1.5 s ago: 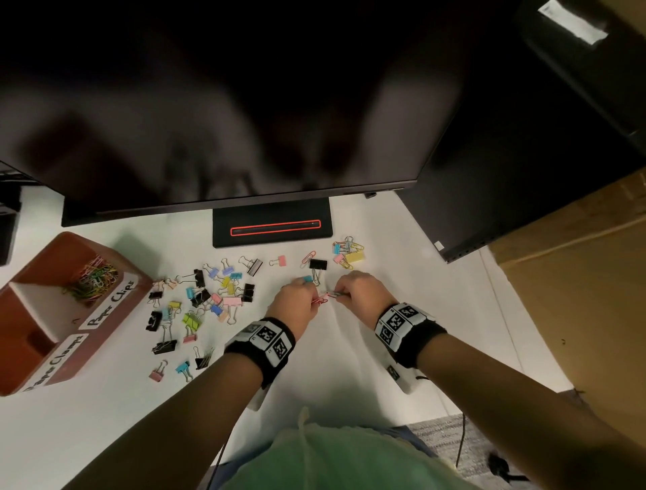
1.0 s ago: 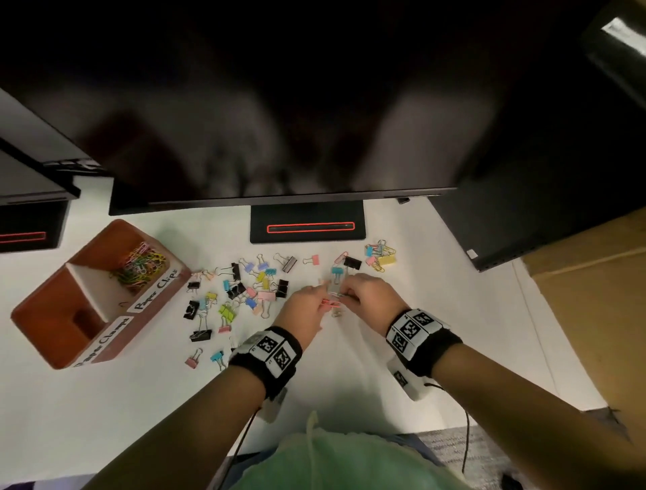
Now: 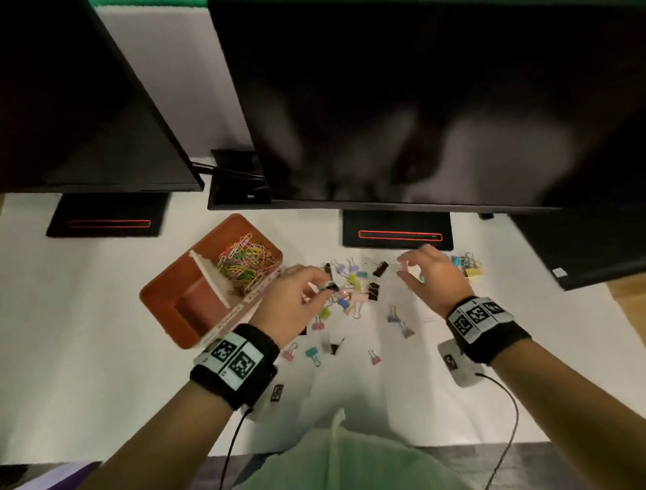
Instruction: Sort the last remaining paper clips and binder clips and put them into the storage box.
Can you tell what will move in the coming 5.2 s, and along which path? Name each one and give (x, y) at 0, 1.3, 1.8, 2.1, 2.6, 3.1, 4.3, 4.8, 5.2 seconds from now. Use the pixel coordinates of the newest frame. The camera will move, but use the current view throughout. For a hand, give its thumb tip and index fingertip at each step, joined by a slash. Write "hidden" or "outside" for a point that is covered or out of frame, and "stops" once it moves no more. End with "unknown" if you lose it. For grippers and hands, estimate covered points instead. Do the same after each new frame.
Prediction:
large black binder clip: (445, 275) (445, 275) (445, 275) (445, 275) (445, 279) (413, 278) (400, 275) stops
teal binder clip: hidden (428, 278) hidden hidden hidden (415, 307) stops
left hand: (329, 290)/(332, 278) (438, 278)/(434, 268) (429, 270)/(427, 268) (428, 279)/(426, 277) (440, 283)/(449, 270) (411, 279)/(416, 270) (434, 284)/(432, 280) (435, 289)/(431, 289) (436, 293)/(432, 293)
right hand: (400, 273)/(398, 261) (471, 276)/(466, 276) (468, 284)/(465, 277) (470, 297)/(475, 298) (493, 312)/(488, 301) (479, 319)/(475, 317) (489, 277)/(482, 272) (477, 286)/(473, 282) (478, 289)/(470, 285)

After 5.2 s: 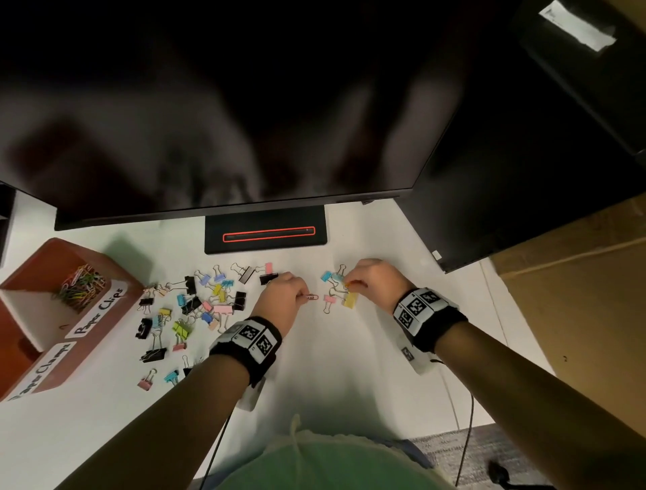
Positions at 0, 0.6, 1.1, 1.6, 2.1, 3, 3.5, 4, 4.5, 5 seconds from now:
black binder clip: (153, 355) (153, 355) (153, 355) (153, 355) (153, 355) (150, 361) (148, 365) (69, 375) outside hidden
small pink binder clip: (145, 382) (145, 382) (145, 382) (145, 382) (145, 382) hidden hidden (100, 380) (54, 367) (11, 354)
pink paper clip: (312, 297) (315, 301) (312, 303) (305, 350) (132, 306) hidden hidden hidden hidden hidden
left hand: (305, 294)/(305, 294) (299, 299)/(306, 295) (301, 299)/(305, 297) (299, 344)/(300, 341) (135, 312)/(136, 314) (122, 406)/(136, 364) (139, 386)/(142, 382) (67, 400)/(57, 396) outside (139, 368)/(141, 329)
right hand: (348, 285)/(344, 280) (351, 289)/(347, 284) (364, 282)/(360, 277) (354, 287)/(352, 284) (314, 266)/(312, 265) (146, 385)/(147, 340) (176, 366)/(180, 354) (179, 343)/(179, 338) outside (171, 329)/(158, 296)

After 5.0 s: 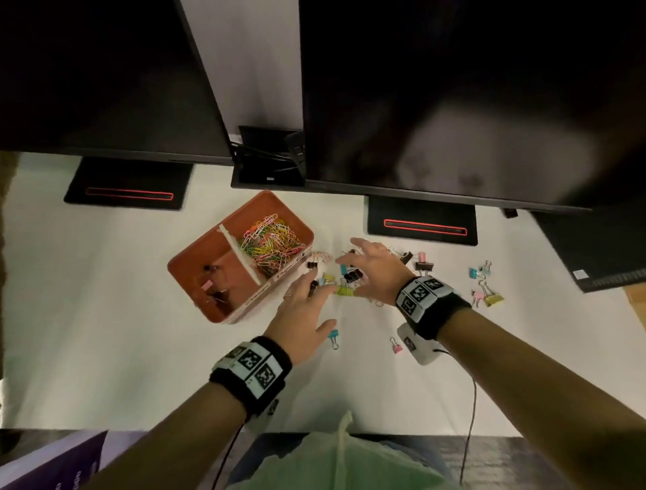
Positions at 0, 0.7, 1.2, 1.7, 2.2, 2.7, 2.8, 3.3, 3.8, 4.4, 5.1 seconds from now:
black binder clip: (314, 288) (315, 302) (217, 269) hidden hidden hidden hidden hidden hidden hidden hidden
lime green binder clip: (343, 291) (343, 291) (344, 292) (344, 292) (344, 293) (353, 288) (352, 284) (314, 287) (266, 290) (225, 293) (225, 293)
left hand: (334, 318)/(337, 284) (322, 307)/(327, 296) (227, 274)/(226, 259) (243, 268)/(252, 259) (329, 295)/(337, 267) (321, 298)/(321, 295) (313, 303)/(318, 301) (302, 313)/(311, 311) (222, 276)/(222, 271) (312, 293)/(321, 277) (318, 301)/(327, 290)
right hand: (351, 291)/(338, 260) (363, 278)/(357, 276) (270, 278)/(263, 273) (293, 273)/(291, 263) (339, 300)/(337, 285) (355, 294)/(350, 291) (352, 288)/(343, 282) (339, 274)/(335, 274) (260, 298)/(251, 295) (358, 304)/(346, 285) (384, 302)/(371, 284)

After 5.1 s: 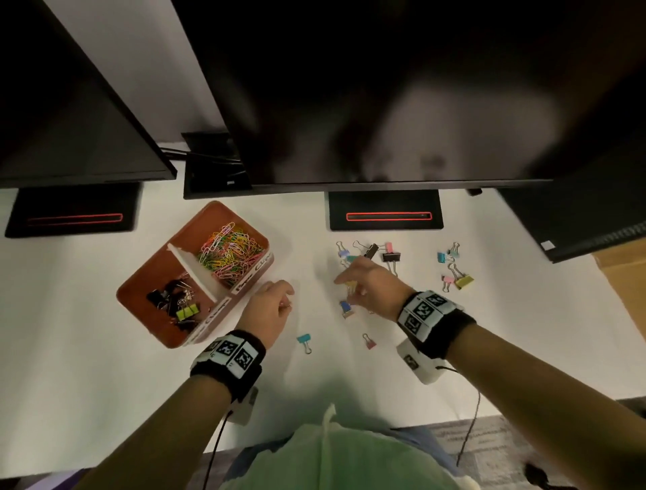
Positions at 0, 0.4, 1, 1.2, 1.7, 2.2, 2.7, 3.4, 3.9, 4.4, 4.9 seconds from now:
teal binder clip: (304, 339) (304, 339) (305, 333) (304, 327) (318, 302) hidden hidden hidden hidden hidden hidden
blue binder clip: (345, 307) (345, 308) hidden hidden hidden hidden hidden hidden hidden (371, 305) (371, 305)
left hand: (285, 307)/(293, 295) (304, 351)/(312, 330) (308, 338)/(314, 328) (309, 332)/(313, 327) (325, 304)/(329, 283) (339, 286)/(336, 282) (318, 301)/(323, 299) (306, 319)/(316, 314) (306, 321)/(298, 318) (128, 271)/(164, 287) (305, 290)/(308, 269)
right hand: (351, 301)/(336, 283) (349, 317)/(339, 305) (342, 322)/(341, 313) (351, 313)/(346, 309) (356, 309)/(347, 306) (364, 306)/(355, 301) (358, 310)/(347, 303) (353, 306)/(346, 295) (338, 306)/(329, 296) (154, 306)/(150, 285) (357, 356)/(349, 337)

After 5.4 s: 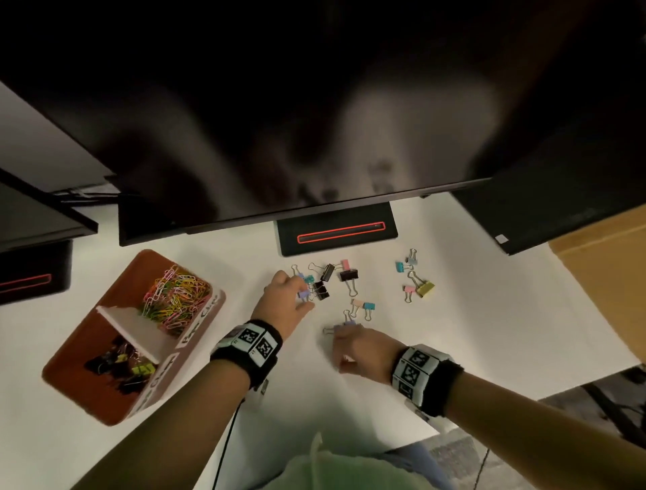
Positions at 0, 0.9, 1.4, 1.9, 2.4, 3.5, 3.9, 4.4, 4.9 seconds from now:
black binder clip: (327, 272) (327, 272) (327, 272) (327, 272) (327, 272) (327, 272) (327, 272) (323, 283) (318, 294)
blue binder clip: (334, 330) (334, 330) (318, 325) (306, 315) hidden hidden hidden hidden hidden
left hand: (310, 304)/(306, 291) (305, 289)/(306, 283) (280, 306)/(277, 291) (272, 278)/(278, 276) (296, 283)/(286, 280) (56, 348)/(82, 344) (219, 334)/(220, 310) (323, 286)/(339, 259) (328, 301)/(325, 285)
right hand: (341, 365)/(341, 367) (349, 352)/(342, 351) (327, 328)/(330, 327) (316, 323)/(296, 305) (322, 328)/(319, 327) (105, 394)/(91, 362) (307, 345)/(299, 313) (356, 324)/(349, 299) (366, 316)/(358, 302)

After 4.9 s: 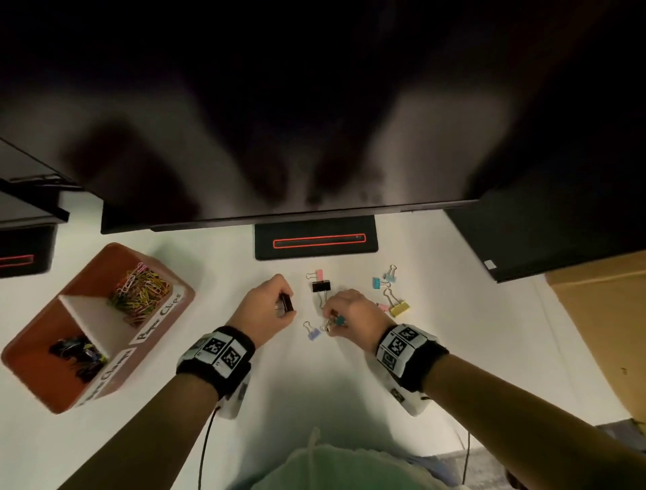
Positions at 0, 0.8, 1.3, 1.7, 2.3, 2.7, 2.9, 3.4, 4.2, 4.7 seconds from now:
large black binder clip: (321, 287) (321, 287) (321, 287) (321, 287) (321, 286) (317, 288) (317, 293) (338, 282) (355, 290) (303, 307)
large yellow binder clip: (399, 308) (399, 308) (399, 308) (399, 308) hidden hidden hidden (416, 277) (409, 297) (386, 317)
small pink binder clip: (383, 307) (383, 307) (383, 307) (383, 307) (380, 312) (378, 316) (377, 318) (402, 278) (396, 276) (371, 300)
teal binder clip: (376, 283) (376, 283) (376, 283) (376, 283) (376, 283) (376, 283) (376, 283) (376, 283) (369, 285) (313, 302)
black binder clip: (286, 303) (273, 330) outside hidden hidden hidden hidden hidden hidden hidden
left hand: (293, 311)/(292, 295) (284, 328)/(284, 319) outside outside/(20, 332) (322, 303)/(330, 276) (325, 298)/(327, 284) (329, 301)/(326, 287) (343, 285)/(359, 278) (371, 287)/(370, 278) (323, 303)/(328, 300)
right hand: (331, 331)/(326, 316) (323, 338)/(321, 330) (73, 383)/(68, 372) (88, 376)/(75, 359) (373, 328)/(379, 303) (378, 323)/(373, 316) (378, 320)/(376, 318) (400, 286)/(399, 279) (400, 281)/(394, 280) (376, 302)/(367, 302)

